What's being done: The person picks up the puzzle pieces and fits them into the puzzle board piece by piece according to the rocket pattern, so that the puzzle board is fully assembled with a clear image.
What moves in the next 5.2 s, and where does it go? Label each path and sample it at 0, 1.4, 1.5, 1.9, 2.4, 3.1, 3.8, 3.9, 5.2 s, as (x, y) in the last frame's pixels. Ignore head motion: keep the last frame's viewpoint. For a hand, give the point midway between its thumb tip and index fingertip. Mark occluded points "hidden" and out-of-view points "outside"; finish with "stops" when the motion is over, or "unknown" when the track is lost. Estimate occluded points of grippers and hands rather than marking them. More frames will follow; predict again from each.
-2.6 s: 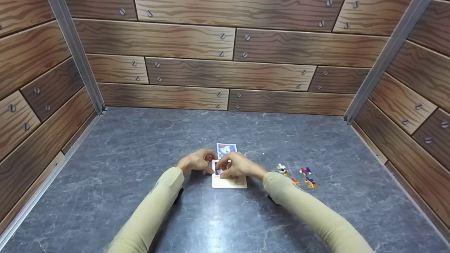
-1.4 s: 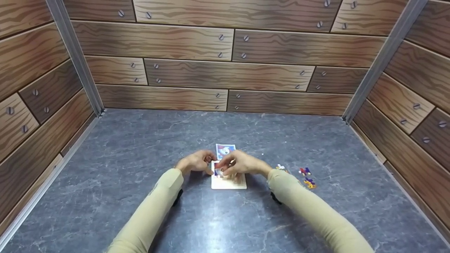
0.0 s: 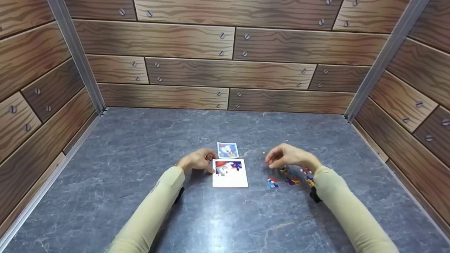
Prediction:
white, black and yellow puzzle piece: (283, 169) (282, 166) (281, 166) (281, 166) (280, 166) (265, 164) (244, 166) (241, 167) (228, 171)
right hand: (273, 167) (286, 170) (286, 170) (286, 169) (283, 164) (268, 162) (250, 165) (247, 165) (236, 172)

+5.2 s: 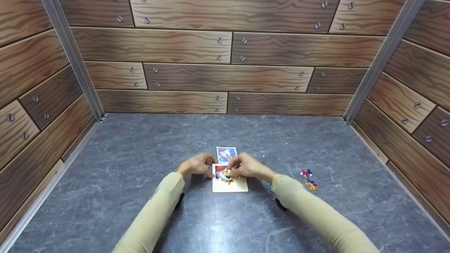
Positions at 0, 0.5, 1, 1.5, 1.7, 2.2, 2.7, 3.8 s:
right hand: (236, 176) (234, 175) (234, 180) (235, 180) (237, 180) (235, 180) (236, 179) (279, 167)

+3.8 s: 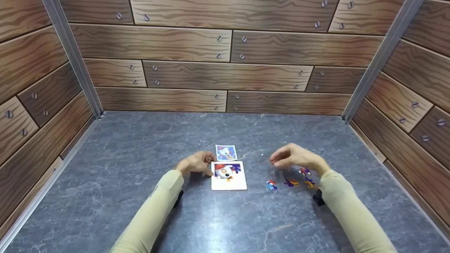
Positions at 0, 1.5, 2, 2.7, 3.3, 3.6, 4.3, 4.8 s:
red and purple puzzle piece: (304, 171) (305, 171) (305, 169) (301, 167) (290, 162) (284, 163) (266, 166) (253, 168)
right hand: (277, 166) (307, 173) (308, 173) (304, 169) (293, 163) (287, 164) (271, 169) (258, 171)

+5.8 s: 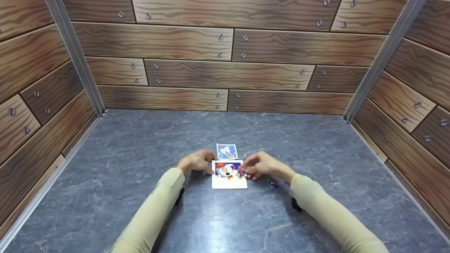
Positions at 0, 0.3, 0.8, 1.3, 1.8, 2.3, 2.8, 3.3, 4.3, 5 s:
light blue and red puzzle piece: (271, 184) (271, 184) (271, 184) (271, 184) (271, 184) (271, 184) (271, 184) (271, 184) (269, 178) (262, 176)
right hand: (250, 173) (246, 173) (244, 174) (243, 174) (242, 175) (243, 174) (259, 178) (273, 182) (272, 182) (265, 176)

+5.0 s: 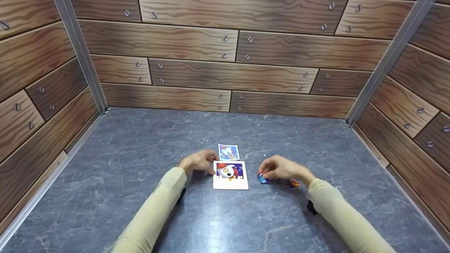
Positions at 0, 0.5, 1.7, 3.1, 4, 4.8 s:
light blue and red puzzle piece: (263, 178) (253, 179) (232, 181) (222, 181) stops
right hand: (266, 178) (257, 178) (238, 181) (227, 182) stops

